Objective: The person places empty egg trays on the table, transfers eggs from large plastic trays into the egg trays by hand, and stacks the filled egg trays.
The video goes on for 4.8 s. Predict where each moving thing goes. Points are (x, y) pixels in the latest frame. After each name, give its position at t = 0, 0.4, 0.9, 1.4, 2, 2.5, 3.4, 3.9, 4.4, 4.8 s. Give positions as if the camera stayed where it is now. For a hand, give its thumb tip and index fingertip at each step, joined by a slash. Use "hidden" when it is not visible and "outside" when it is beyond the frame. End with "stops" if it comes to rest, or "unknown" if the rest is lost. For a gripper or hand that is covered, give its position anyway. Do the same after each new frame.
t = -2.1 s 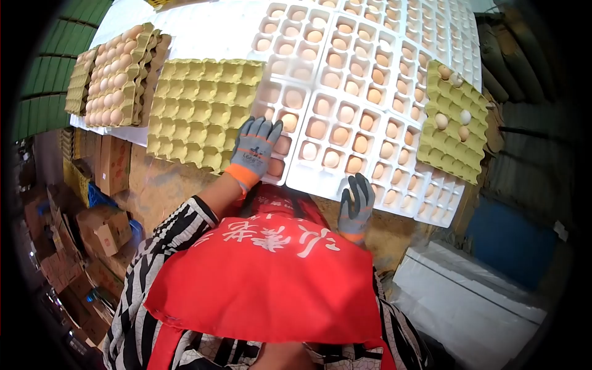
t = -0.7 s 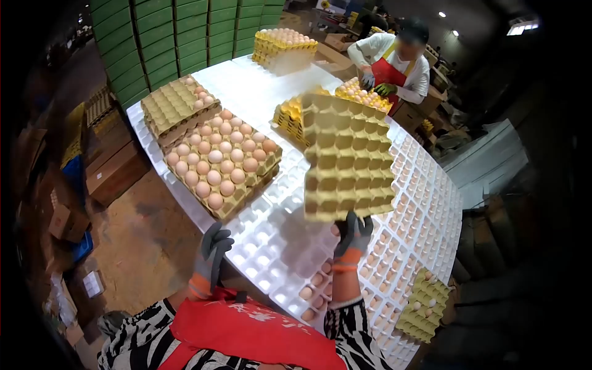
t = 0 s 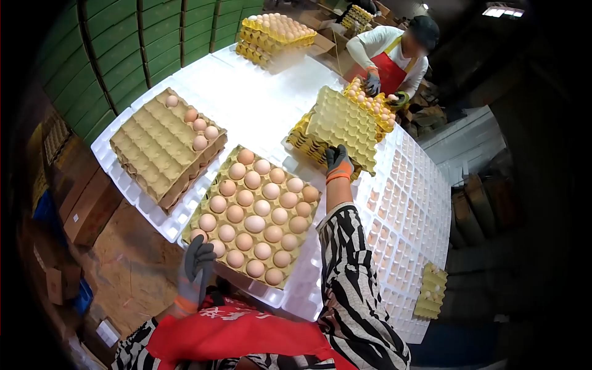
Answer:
left hand: (206, 263)/(199, 237) (212, 255)/(207, 230) (209, 253)/(205, 229) (207, 257)/(202, 231) (249, 281)/(263, 266) (247, 240)/(254, 236) (278, 237)/(282, 222) (273, 239)/(283, 223) (324, 331)/(330, 317) (336, 328)/(343, 316)
right hand: (328, 148)/(334, 146) (325, 141)/(330, 141) (348, 142)/(342, 140) (340, 142)/(330, 140) (283, 285)/(286, 271) (275, 287)/(286, 267) (312, 261)/(318, 248) (299, 263)/(309, 247) (371, 335)/(381, 330) (385, 331)/(388, 324)

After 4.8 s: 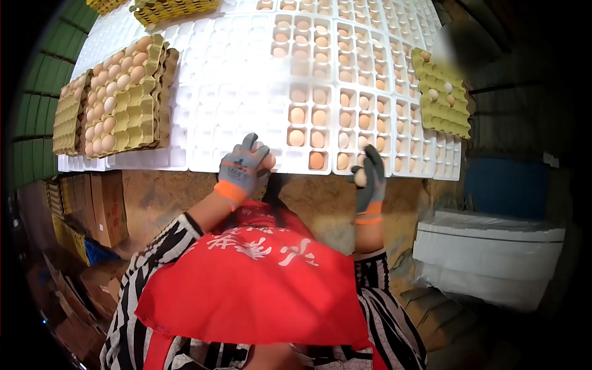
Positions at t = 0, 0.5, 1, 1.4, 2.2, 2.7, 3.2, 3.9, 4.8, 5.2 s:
left hand: (266, 172)/(266, 149) (280, 143)/(281, 121) (200, 125)/(198, 99) (95, 159)/(96, 142) (98, 139)/(96, 125) (94, 112)/(96, 108) (127, 175)/(125, 148) (212, 154)/(217, 134) (157, 120)/(155, 93) (108, 95)/(109, 83)
right hand: (364, 160)/(369, 147) (300, 150)/(299, 133) (296, 133)/(300, 118) (99, 152)/(91, 138) (99, 134)/(100, 113) (104, 113)/(104, 97) (230, 148)/(241, 130) (241, 130)/(242, 121) (215, 87)/(215, 70) (132, 81)/(134, 64)

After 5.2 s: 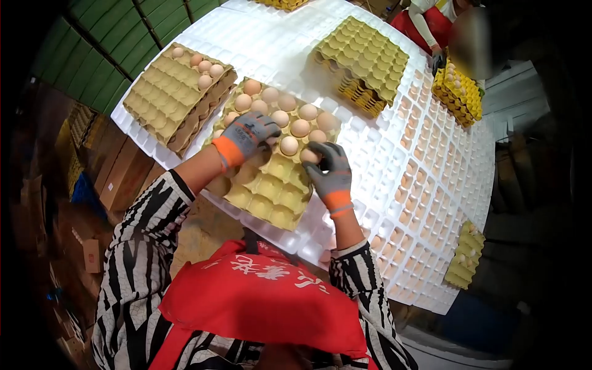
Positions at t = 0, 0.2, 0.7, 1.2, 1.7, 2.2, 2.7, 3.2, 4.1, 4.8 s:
brown egg: (310, 155) (345, 159) (352, 136) hidden hidden hidden hidden hidden hidden hidden
left hand: (268, 145)/(277, 133) (264, 129)/(271, 113) (290, 129)/(303, 117) (311, 158)/(320, 132) (358, 218)/(362, 204) (392, 201)/(396, 188) (379, 214)/(391, 197) (277, 125)/(284, 114) (245, 112)/(258, 106) (264, 112)/(273, 95)
right hand: (309, 161)/(317, 142) (350, 152)/(348, 138) (349, 128)/(352, 115) (360, 194)/(374, 183) (379, 225)/(388, 217) (400, 209)/(402, 198) (380, 209)/(385, 199) (313, 123)/(322, 98) (284, 95)/(274, 79) (382, 193)/(393, 183)

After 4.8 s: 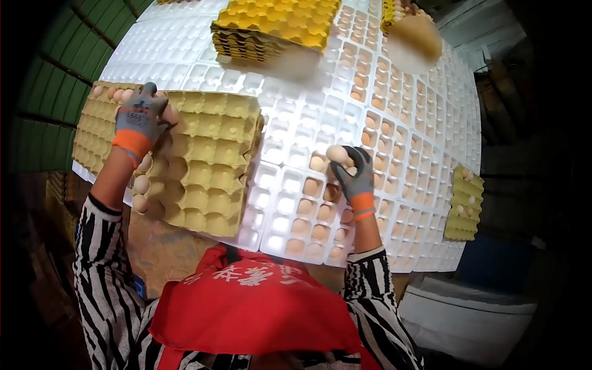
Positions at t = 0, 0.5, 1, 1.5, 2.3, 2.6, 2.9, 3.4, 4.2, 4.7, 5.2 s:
brown egg: (140, 203) (140, 203) (140, 203) (140, 203) (122, 204) hidden hidden hidden hidden hidden hidden
left hand: (165, 124)/(166, 103) (297, 138)/(298, 130) (325, 110)/(326, 93) (322, 160)/(326, 134) (123, 203)/(118, 187) (144, 188)/(129, 173) (119, 186)/(122, 168) (136, 174)/(137, 157) (295, 211)/(293, 190) (296, 213)/(299, 194) (282, 235)/(279, 214)
right hand: (333, 164)/(345, 148) (341, 149)/(345, 137) (352, 131)/(356, 118) (340, 148)/(343, 146) (143, 113)/(137, 98) (139, 147)/(140, 127) (148, 110)/(150, 100) (146, 108)/(157, 90) (314, 162)/(317, 143) (323, 206)/(324, 190) (307, 232)/(307, 214)

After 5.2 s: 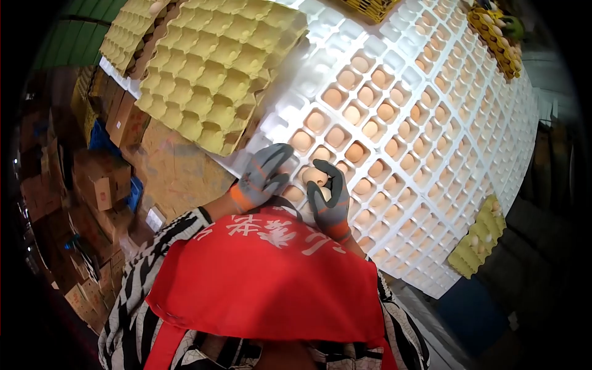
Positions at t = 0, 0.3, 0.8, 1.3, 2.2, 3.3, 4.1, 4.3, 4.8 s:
yellow-green pulp egg tray: (220, 69) (220, 69) (220, 69) (220, 69) outside outside stops
left hand: (282, 177)/(288, 151) (276, 187)/(281, 165) (240, 192)/(248, 171) (214, 183)/(210, 162) (107, 89)/(107, 62) (206, 135)/(219, 117) (181, 38)/(211, 28) (223, 83)/(232, 63) (354, 41)/(362, 25)
right hand: (311, 185)/(320, 164) (301, 187)/(310, 168) (274, 197)/(263, 179) (236, 183)/(234, 175) outside (223, 139)/(225, 115) (247, 98)/(271, 78) (249, 93)/(269, 69) (391, 73)/(413, 71)

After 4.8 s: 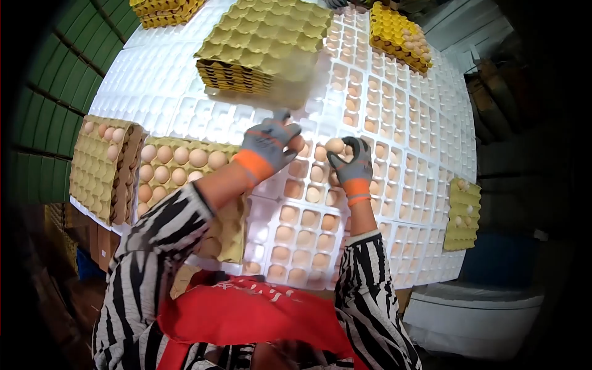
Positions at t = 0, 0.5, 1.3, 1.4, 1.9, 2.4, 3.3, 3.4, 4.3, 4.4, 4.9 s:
pulp tray of eggs: (190, 194) (190, 194) (190, 194) (190, 194) (197, 199) (194, 193) (368, 234) (373, 231) stops
left hand: (294, 148)/(294, 132) (332, 110)/(335, 100) (331, 120)/(338, 101) (284, 122)/(295, 98) (141, 189)/(149, 192) (135, 183)/(147, 174) (329, 225)/(322, 207) (328, 253)/(328, 228) (340, 271)/(348, 252) (337, 266)/(348, 244) (352, 250)/(350, 239)
right hand: (329, 154)/(345, 141) (355, 115)/(353, 107) (358, 105)/(363, 95) (358, 109)/(365, 99) (257, 205)/(258, 192) (253, 190)/(253, 181) (420, 232)/(415, 223) (419, 245)/(424, 234) (374, 276)/(383, 255) (395, 279)/(401, 255) (367, 256)/(374, 239)

